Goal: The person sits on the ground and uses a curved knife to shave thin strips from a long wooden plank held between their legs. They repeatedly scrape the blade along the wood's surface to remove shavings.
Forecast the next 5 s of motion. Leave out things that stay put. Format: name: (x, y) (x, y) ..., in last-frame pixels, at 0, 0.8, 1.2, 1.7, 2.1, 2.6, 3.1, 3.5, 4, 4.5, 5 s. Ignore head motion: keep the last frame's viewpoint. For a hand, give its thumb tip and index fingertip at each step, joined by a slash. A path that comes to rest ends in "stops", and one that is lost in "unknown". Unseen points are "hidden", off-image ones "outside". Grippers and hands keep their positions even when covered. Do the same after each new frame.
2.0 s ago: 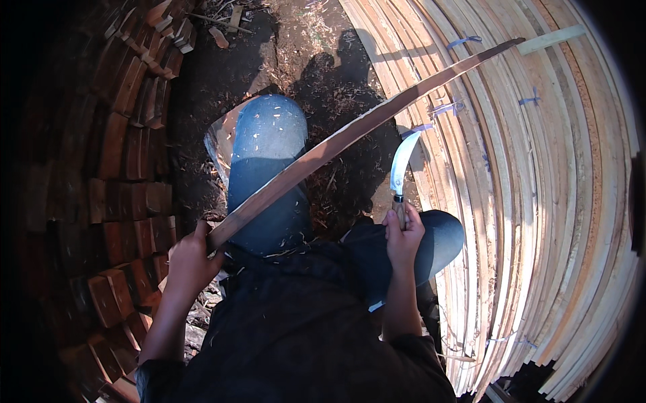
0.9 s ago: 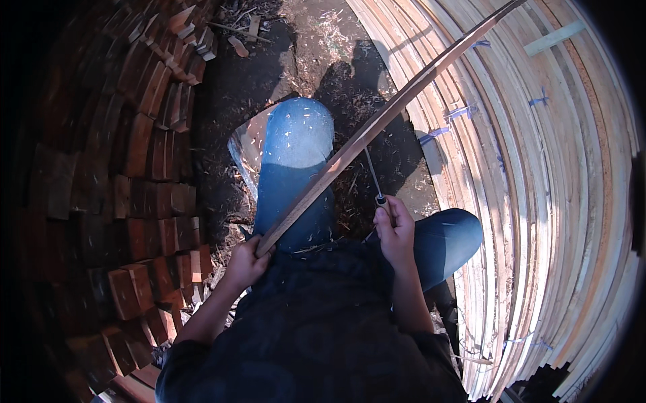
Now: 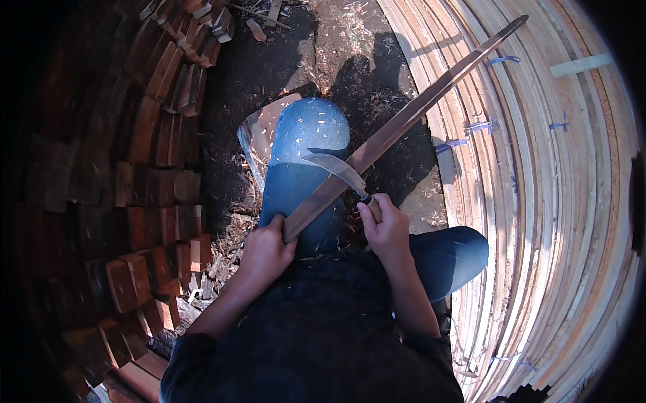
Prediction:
long reddish-brown wooden plank: (389, 134) (382, 144) (359, 158) (345, 165) (345, 167) (335, 167) (341, 166) (346, 164) (339, 172) (336, 173) (353, 158)
curved knife with wooden handle: (349, 176) (372, 178) (396, 148) (398, 144) (393, 146) (356, 154) (423, 134) (402, 145) (377, 167) (368, 169) (359, 179)
left hand: (293, 239)/(282, 228) (304, 236)/(281, 231) (301, 229)/(277, 228) (299, 225)/(275, 229) (298, 231)/(272, 233) (289, 232)/(264, 236) (295, 232)/(269, 236) (299, 232)/(272, 234) stops
right hand: (359, 205)/(371, 203) (378, 200)/(390, 202) (394, 178)/(405, 186) (397, 169)/(411, 183) (386, 171)/(404, 184) (374, 173)/(393, 182) (407, 147)/(419, 165) (398, 168)/(413, 184) (388, 188)/(407, 201) (372, 196)/(391, 207) (381, 193)/(401, 205)

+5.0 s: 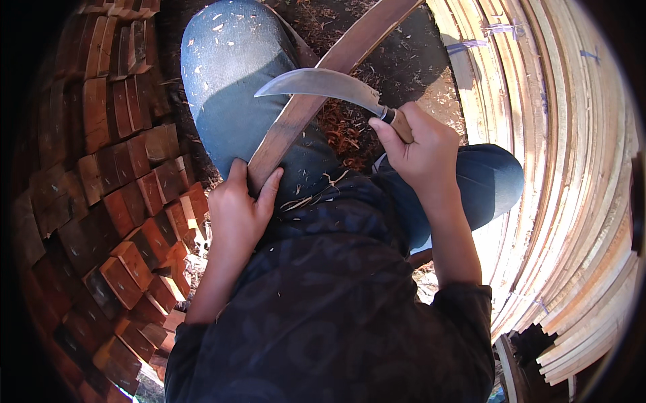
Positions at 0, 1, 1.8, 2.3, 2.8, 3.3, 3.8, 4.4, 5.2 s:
long reddish-brown wooden plank: (337, 60) (330, 67) (325, 75) (314, 91) (330, 73) (331, 71) (336, 67) (342, 58) (352, 45)
curved knife with wooden handle: (348, 89) (313, 115) (429, 24) (340, 66) (381, 20) (388, 18) outside (396, 24) (422, 38)
right hand: (384, 105)/(415, 121) (350, 127)/(379, 116) (412, 56)/(435, 73) (369, 84)/(410, 91) (384, 61)/(420, 69) (387, 66)/(425, 73) (436, 22)/(455, 51) (406, 55)/(426, 79) (451, 87)/(433, 69)

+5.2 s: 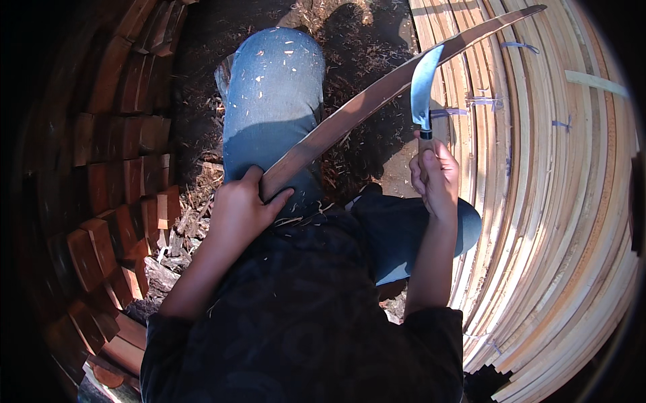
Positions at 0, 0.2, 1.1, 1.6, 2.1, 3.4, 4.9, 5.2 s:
long reddish-brown wooden plank: (368, 100) (356, 114) (368, 107) (362, 110) (365, 107) (367, 104) stops
curved knife with wooden handle: (421, 106) (379, 124) (424, 111) (388, 123) (451, 109) (353, 147) (403, 98) (403, 97)
right hand: (434, 147)/(422, 131) (413, 158)/(399, 143) (426, 146)/(403, 135) (409, 155)/(387, 147) (434, 149)/(413, 137) (392, 170)/(384, 155) (423, 130)/(409, 121) (424, 131)/(413, 121)

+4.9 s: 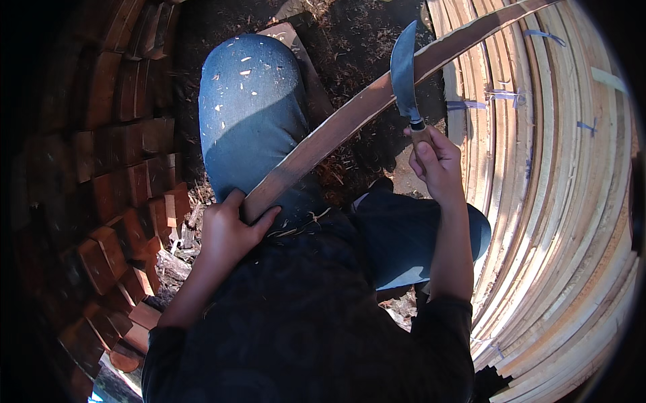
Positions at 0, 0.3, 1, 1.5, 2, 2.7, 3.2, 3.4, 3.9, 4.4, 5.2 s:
long reddish-brown wooden plank: (368, 102) (366, 102) (351, 117) (364, 101) (365, 101) (363, 102) (361, 103) (362, 102) (362, 102) (351, 107) (372, 92)
curved knife with wooden handle: (407, 99) (407, 97) (379, 121) (402, 111) (440, 101) (442, 111) (470, 107) (464, 106) (466, 109) (378, 121) (431, 93)
right hand: (428, 138)/(415, 124) (431, 138)/(419, 124) (422, 153)/(404, 142) (430, 151)/(410, 138) (418, 149)/(408, 134) (444, 158)/(429, 142) (431, 157)/(415, 149) (444, 155)/(428, 143) (434, 156)/(417, 146) (406, 162)/(391, 158) (451, 132)/(436, 126)

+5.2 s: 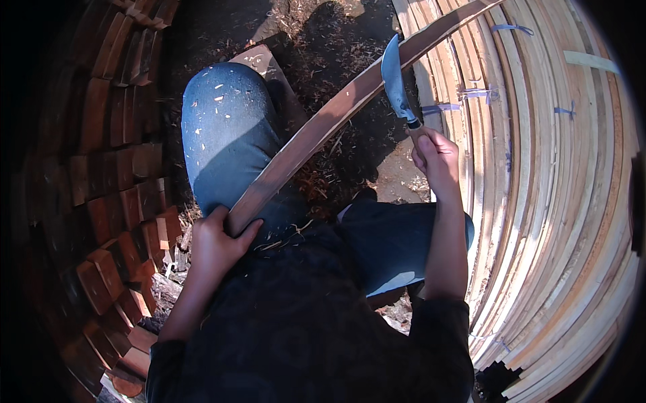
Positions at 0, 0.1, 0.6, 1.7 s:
curved knife with wooden handle: (399, 99) (399, 97) (396, 95) (423, 91)

